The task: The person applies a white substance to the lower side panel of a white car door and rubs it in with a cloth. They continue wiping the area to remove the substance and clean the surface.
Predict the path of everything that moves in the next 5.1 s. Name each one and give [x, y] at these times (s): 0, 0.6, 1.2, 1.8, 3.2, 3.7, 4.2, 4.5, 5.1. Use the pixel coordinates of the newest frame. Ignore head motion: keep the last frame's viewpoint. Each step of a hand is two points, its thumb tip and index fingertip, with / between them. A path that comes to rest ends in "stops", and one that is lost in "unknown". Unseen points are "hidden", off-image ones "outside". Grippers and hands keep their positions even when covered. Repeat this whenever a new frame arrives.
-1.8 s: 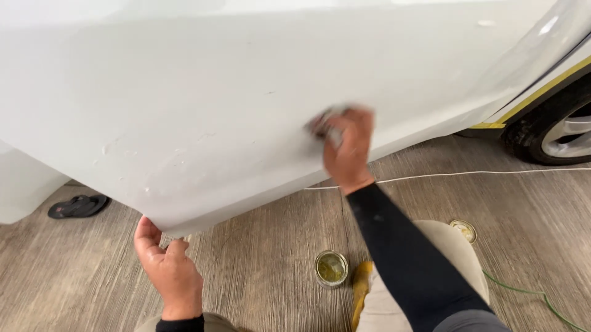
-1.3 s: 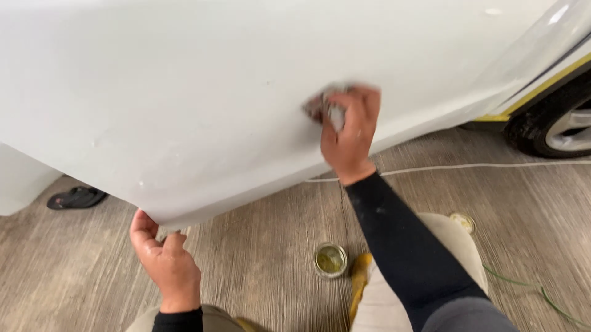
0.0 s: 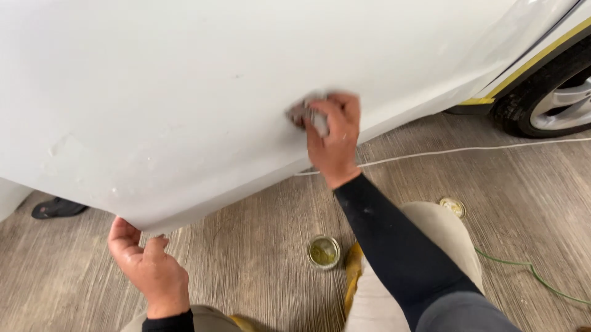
crumpled stained grey cloth: [308, 113] [350, 105] [333, 116] [134, 205] [21, 180] outside [121, 234] outside outside
small thin applicator stick: [161, 237] [159, 234] [157, 236] [158, 236] [149, 241] [147, 244] [147, 242] [146, 241] [150, 245]
left hand: [157, 233]/[126, 214] [155, 237]/[123, 213] [155, 236]/[126, 210] [165, 239]/[134, 208] [148, 247]/[142, 204] [147, 250]/[139, 207] [130, 251]/[117, 223] [142, 246]/[138, 211] [148, 246]/[143, 209]
right hand: [306, 116]/[309, 109] [339, 103]/[346, 102] [330, 119]/[337, 109] [140, 197]/[137, 194] [47, 170]/[9, 165] [15, 191]/[1, 174] [128, 234]/[125, 226] outside outside

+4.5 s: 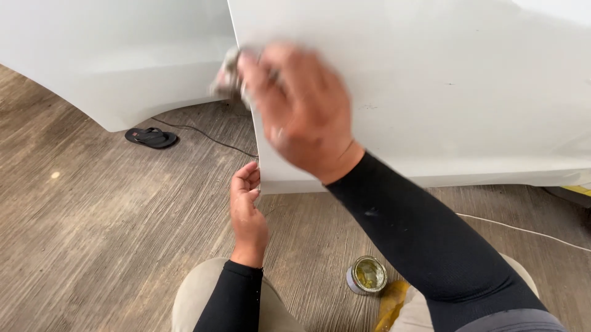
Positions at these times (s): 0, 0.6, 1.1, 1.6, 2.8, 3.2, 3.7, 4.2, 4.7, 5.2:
crumpled stained grey cloth: [233, 77] [269, 56] [308, 29] [306, 45] [349, 114] [408, 81] [415, 112] [435, 100] [401, 102] [398, 78]
left hand: [254, 196]/[258, 165] [258, 198]/[262, 165] [259, 197]/[261, 165] [261, 197]/[263, 165] [261, 201]/[256, 167] [260, 202]/[254, 167] [259, 200]/[253, 166] [258, 201]/[252, 168] [257, 203]/[246, 170] [252, 202]/[243, 172]
right hand: [247, 76]/[237, 60] [281, 48]/[276, 34] [323, 41]/[321, 29] [320, 48]/[317, 37] [352, 111]/[351, 110] [402, 83]/[404, 79] [404, 113]/[404, 109] [429, 106]/[432, 97] [404, 93]/[408, 107] [404, 78]/[413, 76]

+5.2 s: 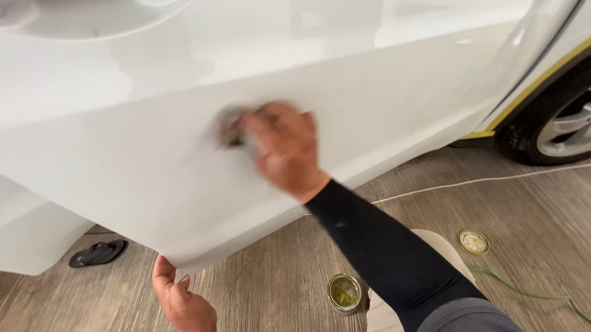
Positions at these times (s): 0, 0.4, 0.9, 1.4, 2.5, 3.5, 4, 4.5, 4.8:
crumpled stained grey cloth: [235, 128] [254, 226] [325, 175] [405, 138] [339, 143] [295, 212] [240, 244] [245, 247] [273, 223]
left hand: [182, 281]/[166, 254] [185, 278]/[161, 253] [258, 264]/[244, 239] [355, 263]/[358, 248] [319, 244]/[324, 233] [274, 252]/[260, 242] [269, 253]/[255, 236] [287, 247]/[280, 237] [274, 247]/[265, 232]
right hand: [241, 126]/[246, 122] [256, 218]/[253, 226] [325, 181]/[333, 168] [401, 140]/[405, 136] [341, 151]/[347, 131] [296, 211]/[288, 209] [238, 238]/[235, 236] [260, 234]/[245, 234] [273, 218]/[268, 214]

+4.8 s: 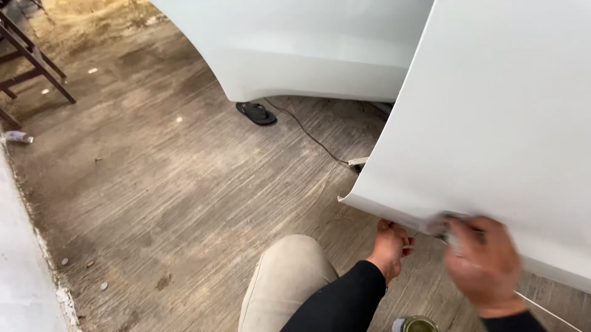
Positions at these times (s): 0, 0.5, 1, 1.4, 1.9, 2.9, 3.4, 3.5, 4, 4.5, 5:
crumpled stained grey cloth: [446, 228] [474, 240] [441, 221] [422, 217] [416, 215] [405, 211] [412, 204] [409, 202] [482, 234] [505, 235] [532, 242]
small thin applicator stick: hidden hidden [401, 242] [400, 243] [397, 244] hidden hidden hidden [404, 250] [410, 254] [411, 256]
left hand: [398, 238]/[397, 219] [389, 231]/[387, 221] [398, 235]/[391, 220] [394, 235]/[389, 219] [395, 230]/[389, 220] [392, 212]/[402, 211] [390, 226]/[394, 223] [390, 227]/[393, 225] [402, 244]/[393, 231] [409, 247]/[400, 229] [409, 247]/[401, 231]
right hand: [449, 223]/[450, 217] [482, 239]/[470, 228] [448, 221]/[435, 211] [431, 216]/[420, 208] [426, 217]/[418, 209] [412, 211]/[403, 195] [418, 202]/[411, 193] [418, 199]/[410, 192] [490, 239]/[479, 225] [513, 238]/[498, 224] [538, 244]/[520, 230]

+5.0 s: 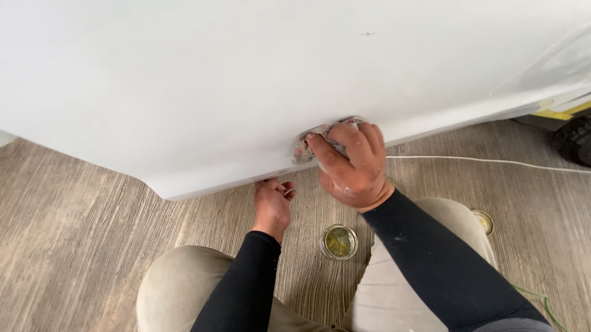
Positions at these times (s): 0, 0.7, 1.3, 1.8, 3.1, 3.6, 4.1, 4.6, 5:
crumpled stained grey cloth: [317, 142] [315, 145] [313, 142] [297, 146] [310, 143] [313, 142] [286, 155] [313, 145] [304, 146]
right hand: [320, 142]/[306, 136] [316, 141]/[300, 137] [314, 143]/[297, 135] [300, 147]/[286, 144] [314, 142]/[300, 141] [314, 141]/[296, 138] [283, 147]/[277, 145] [302, 142]/[298, 138] [303, 146]/[288, 143]

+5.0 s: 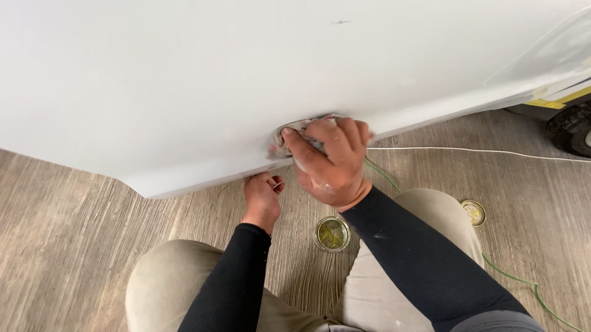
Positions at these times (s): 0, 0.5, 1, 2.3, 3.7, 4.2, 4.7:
crumpled stained grey cloth: [292, 137] [268, 159] [301, 156] [332, 71] [347, 50] [318, 44] [351, 46]
small thin applicator stick: [277, 185] [285, 192] [292, 198] [291, 190] stops
left hand: [273, 180]/[258, 170] [273, 179]/[262, 171] [277, 179]/[280, 175] [282, 183]/[276, 172] [284, 189]/[278, 178] stops
right hand: [291, 138]/[276, 135] [261, 157]/[259, 156] [307, 153]/[307, 149] [325, 74]/[320, 59] [319, 60]/[316, 58] [295, 52]/[300, 50] [310, 52]/[325, 52]

